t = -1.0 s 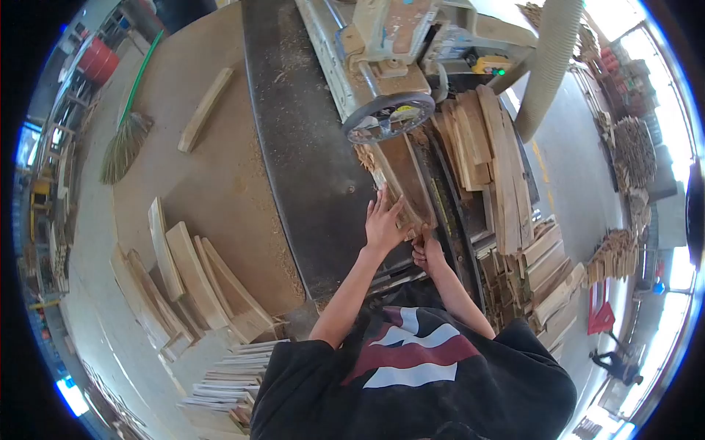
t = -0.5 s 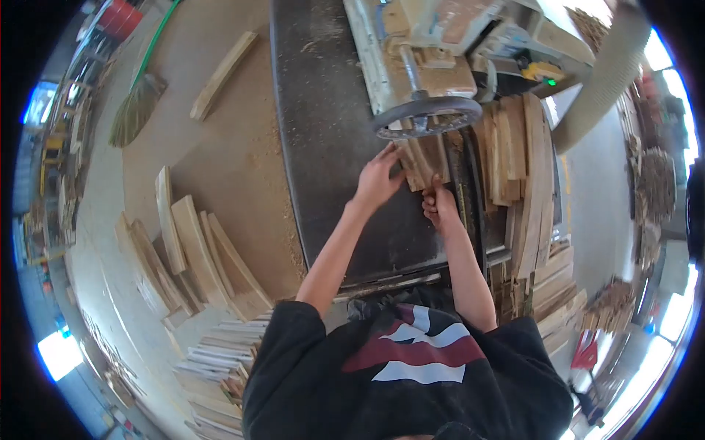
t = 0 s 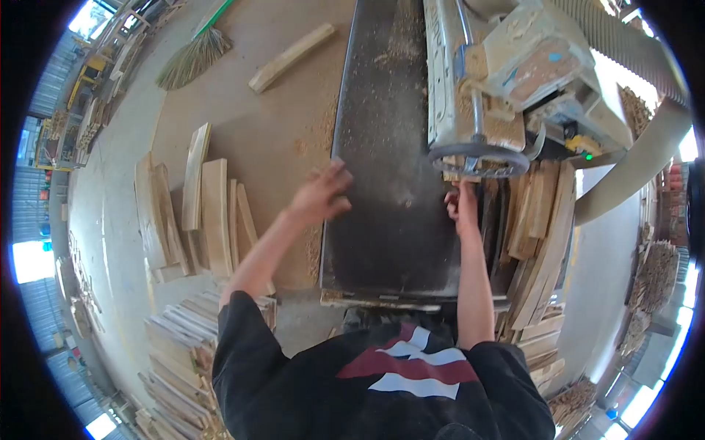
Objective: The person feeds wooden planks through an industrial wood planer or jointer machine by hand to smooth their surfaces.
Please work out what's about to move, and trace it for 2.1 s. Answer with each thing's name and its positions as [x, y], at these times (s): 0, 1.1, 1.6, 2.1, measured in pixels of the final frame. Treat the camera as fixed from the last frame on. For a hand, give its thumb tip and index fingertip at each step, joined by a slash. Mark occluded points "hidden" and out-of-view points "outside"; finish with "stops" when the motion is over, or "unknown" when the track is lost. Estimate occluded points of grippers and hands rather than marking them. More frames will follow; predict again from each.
pale narrow wooden plank: [291, 56] [321, 181] [428, 250] [467, 222]
left hand: [347, 206]/[348, 176] [311, 206]/[335, 193] [419, 288]/[413, 255] [460, 254]/[454, 228]
right hand: [465, 178]/[451, 186] [434, 215]/[432, 216] [412, 309]/[411, 309] [456, 276]/[438, 290]

